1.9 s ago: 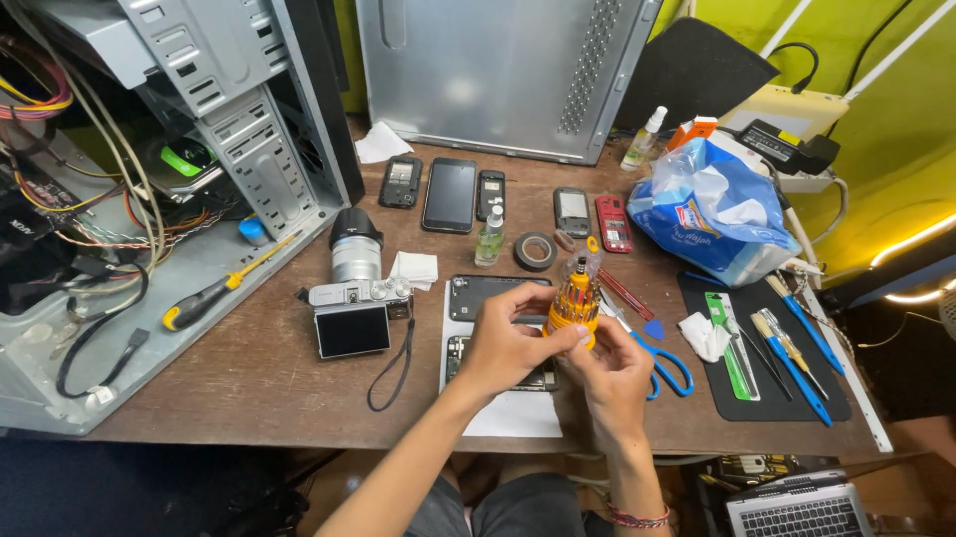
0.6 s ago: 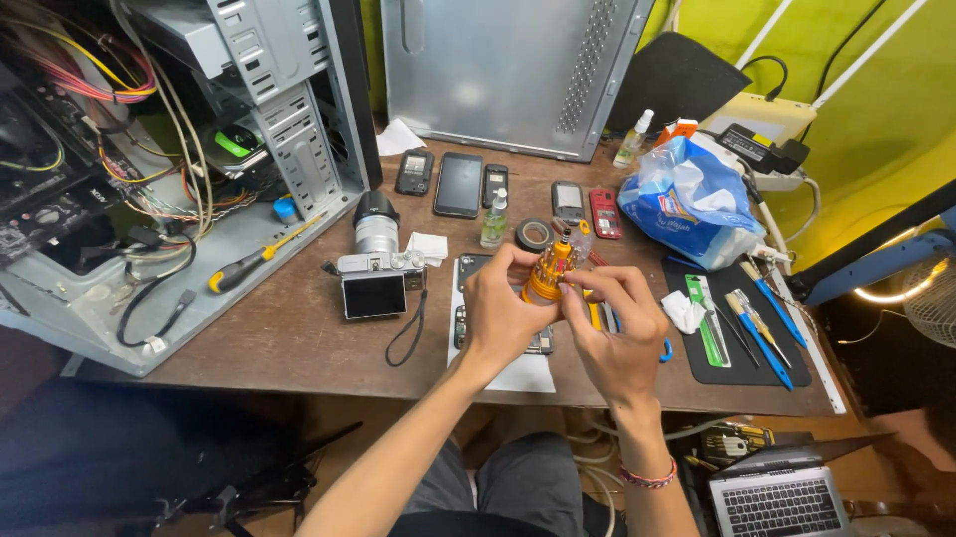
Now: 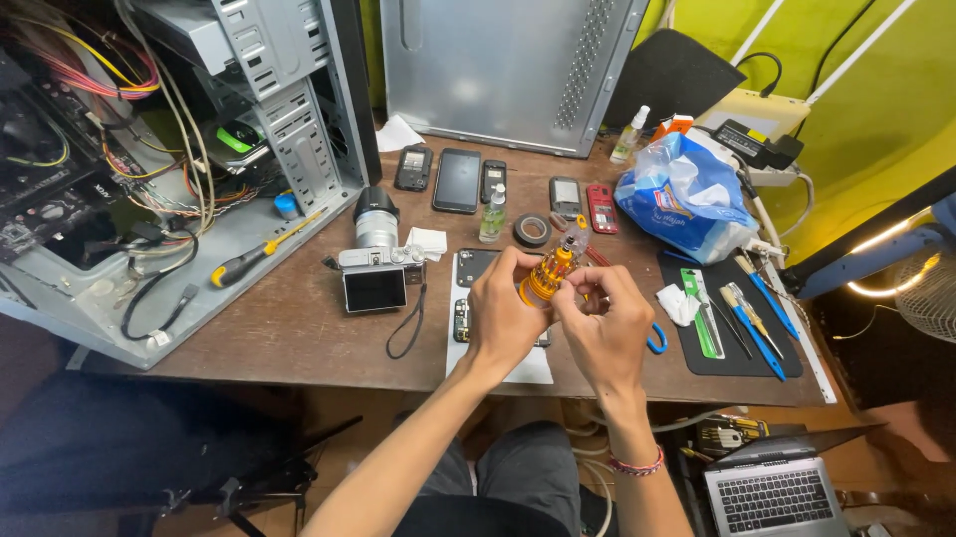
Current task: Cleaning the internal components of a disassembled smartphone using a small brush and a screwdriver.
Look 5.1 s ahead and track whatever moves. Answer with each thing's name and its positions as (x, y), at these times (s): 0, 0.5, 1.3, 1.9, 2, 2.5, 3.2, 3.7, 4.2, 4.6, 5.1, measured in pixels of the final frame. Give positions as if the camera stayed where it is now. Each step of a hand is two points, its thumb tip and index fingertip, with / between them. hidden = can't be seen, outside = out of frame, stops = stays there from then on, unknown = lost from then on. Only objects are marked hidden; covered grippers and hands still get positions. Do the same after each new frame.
orange screwdriver bit holder: (545, 279) (545, 285) (548, 292) (549, 293) (552, 293) (564, 268) (571, 255) stops
red and yellow precision screwdriver: (562, 257) (552, 263) (562, 270) (600, 249) (599, 253) (618, 262) (631, 276) (622, 278) (536, 272) (477, 277) (477, 280)
left hand: (561, 298)/(536, 267) (566, 306)/(531, 274) (565, 311)/(539, 277) (565, 313)/(539, 281) (568, 312)/(545, 277) (574, 290)/(563, 254) (572, 274)/(566, 242) (572, 274)/(568, 239) (535, 288)/(537, 266) (475, 289)/(470, 272) (472, 289)/(468, 273)
right hand: (567, 285)/(572, 284) (626, 250)/(626, 248) (571, 265)/(570, 243) (630, 221)/(626, 217) (631, 229)/(625, 224) (660, 253)/(651, 243) (673, 268)/(665, 259) (662, 270)/(655, 260) (571, 266)/(571, 253) (535, 273)/(537, 265) (523, 268)/(523, 260)

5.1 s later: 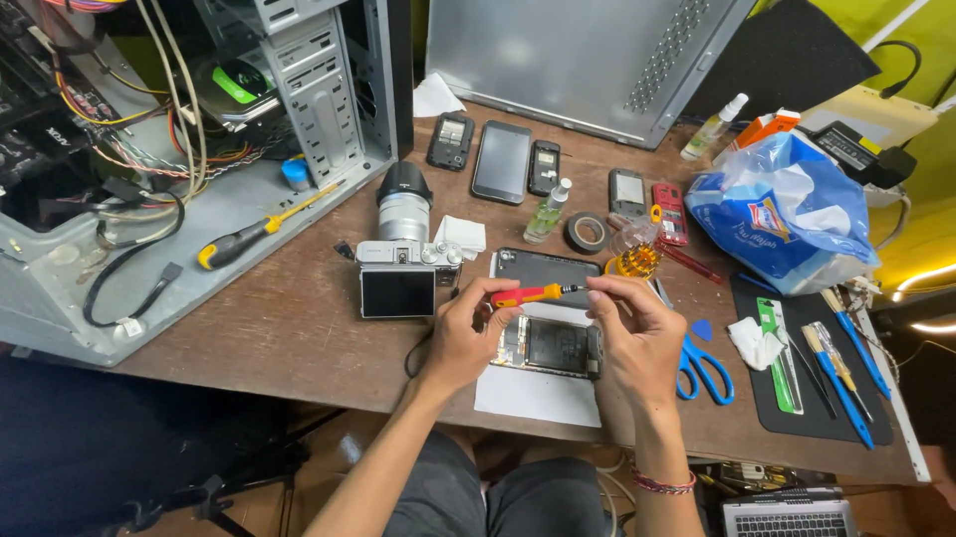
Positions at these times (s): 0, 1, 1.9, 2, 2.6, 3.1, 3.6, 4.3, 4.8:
red and yellow precision screwdriver: (527, 295) (534, 297) (616, 315) (618, 313) (614, 308) (610, 303) (620, 300) (646, 308) (655, 300)
left hand: (520, 305)/(516, 283) (528, 312)/(524, 296) (495, 298)/(509, 291) (495, 300)/(509, 292) (516, 303)/(525, 293) (553, 300)/(556, 286) (571, 295)/(571, 276) (575, 290)/(577, 278) (604, 298)/(614, 296)
right hand: (590, 289)/(592, 279) (557, 296)/(564, 274) (623, 307)/(611, 300) (619, 304)/(611, 297) (619, 303)/(611, 295) (610, 301)/(615, 293) (621, 299)/(621, 290) (659, 306)/(660, 300) (659, 295)/(691, 281)

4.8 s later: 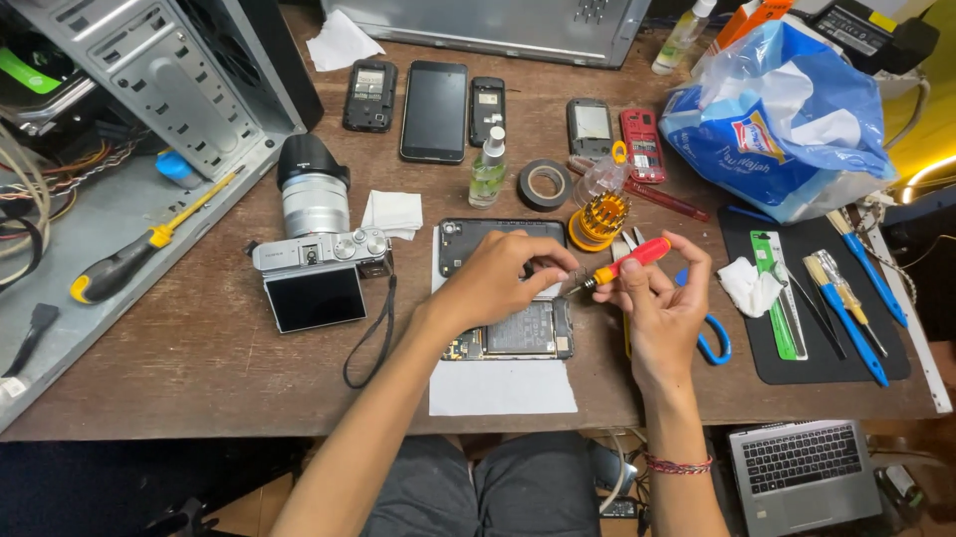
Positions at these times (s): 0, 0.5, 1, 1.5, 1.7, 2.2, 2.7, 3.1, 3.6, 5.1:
red and yellow precision screwdriver: (627, 263) (620, 264) (611, 263) (594, 264) (577, 262) (576, 263) (578, 274) (577, 275) (577, 269) (559, 279)
left hand: (562, 273)/(575, 269) (526, 246)/(555, 248) (511, 235)/(539, 234) (507, 232)/(535, 232) (510, 234)/(537, 233) (562, 286)/(571, 264) (577, 293)/(576, 275) (576, 290)/(579, 274) (567, 285)/(576, 254) (556, 263)/(574, 258)
right hand: (630, 258)/(668, 234) (619, 265)/(659, 232) (608, 266)/(652, 230) (585, 276)/(620, 233) (570, 276)/(590, 230) (575, 277)/(582, 236) (578, 274)/(577, 252) (579, 276)/(574, 253) (586, 272)/(582, 250) (638, 336)/(622, 338)

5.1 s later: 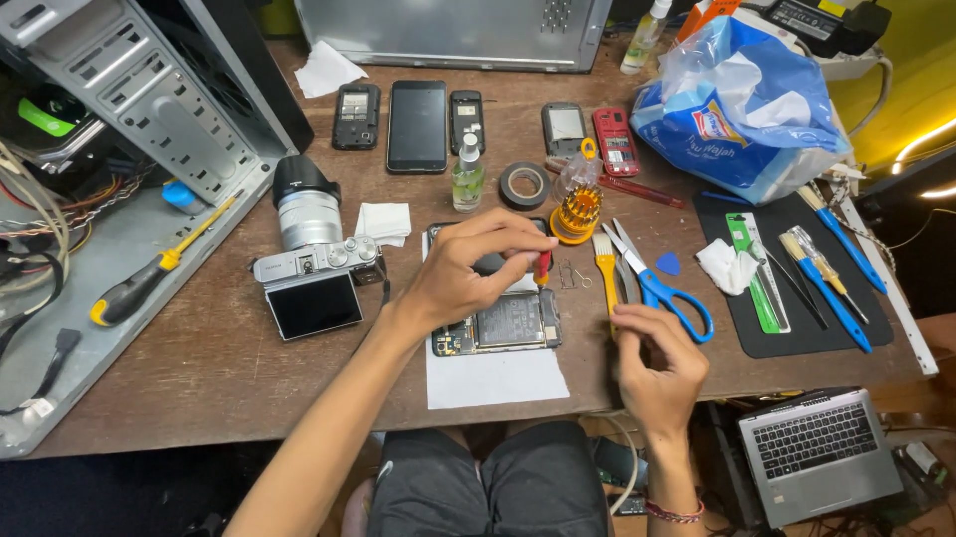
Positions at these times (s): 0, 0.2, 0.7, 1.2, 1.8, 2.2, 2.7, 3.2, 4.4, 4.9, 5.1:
red and yellow precision screwdriver: (542, 265) (545, 267) (554, 264) (562, 268) (564, 269) (562, 266) (563, 266) (567, 267) (567, 260) (561, 257) (555, 257)
left hand: (539, 251)/(554, 245) (540, 253)/(554, 239) (549, 250)/(564, 238) (553, 260)/(569, 247) (567, 270)/(562, 249) (562, 270)/(558, 250) (567, 269)/(577, 240) (575, 269)/(578, 250) (554, 266)/(571, 237) (557, 273)/(561, 235) (558, 270)/(552, 228)
right hand: (626, 317)/(610, 319) (659, 314)/(656, 315) (647, 317)/(642, 315) (639, 319)/(633, 317) (643, 325)/(630, 322) (643, 325)/(631, 323) (642, 327)/(630, 324) (643, 327)/(631, 326) (642, 327)/(631, 326) (639, 325)/(624, 323) (627, 323)/(621, 323)

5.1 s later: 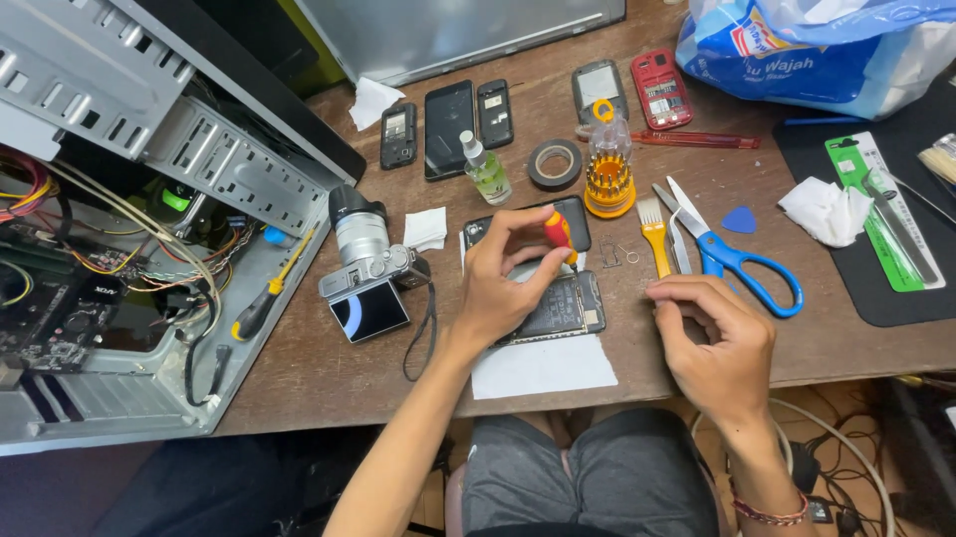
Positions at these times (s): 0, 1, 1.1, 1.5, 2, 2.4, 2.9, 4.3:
red and yellow precision screwdriver: (560, 236) (541, 226) (541, 225) (536, 224) (505, 212) (505, 213) (506, 215) (555, 235)
left hand: (566, 249)/(551, 207) (547, 231)/(513, 192) (549, 231)/(512, 192) (544, 229)/(506, 192) (510, 210)/(466, 196) (508, 210)/(469, 200) (506, 212)/(470, 201) (562, 250)/(540, 214)
right hand: (665, 296)/(650, 297) (621, 298)/(617, 287) (603, 290)/(604, 279) (595, 286)/(597, 274) (604, 264)/(594, 251) (578, 247)/(576, 232) (573, 240)/(569, 238) (628, 268)/(607, 259)

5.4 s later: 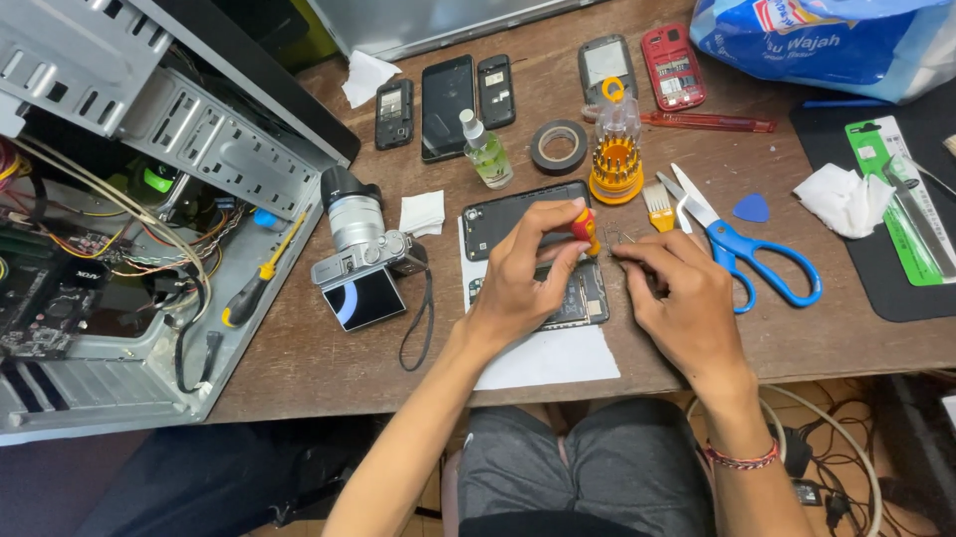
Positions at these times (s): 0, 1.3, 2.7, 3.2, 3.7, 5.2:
left hand: (582, 241)/(579, 206) (603, 239)/(603, 212) (585, 231)/(593, 213) (592, 237)/(586, 214) (590, 235)/(581, 212) (583, 234)/(600, 215)

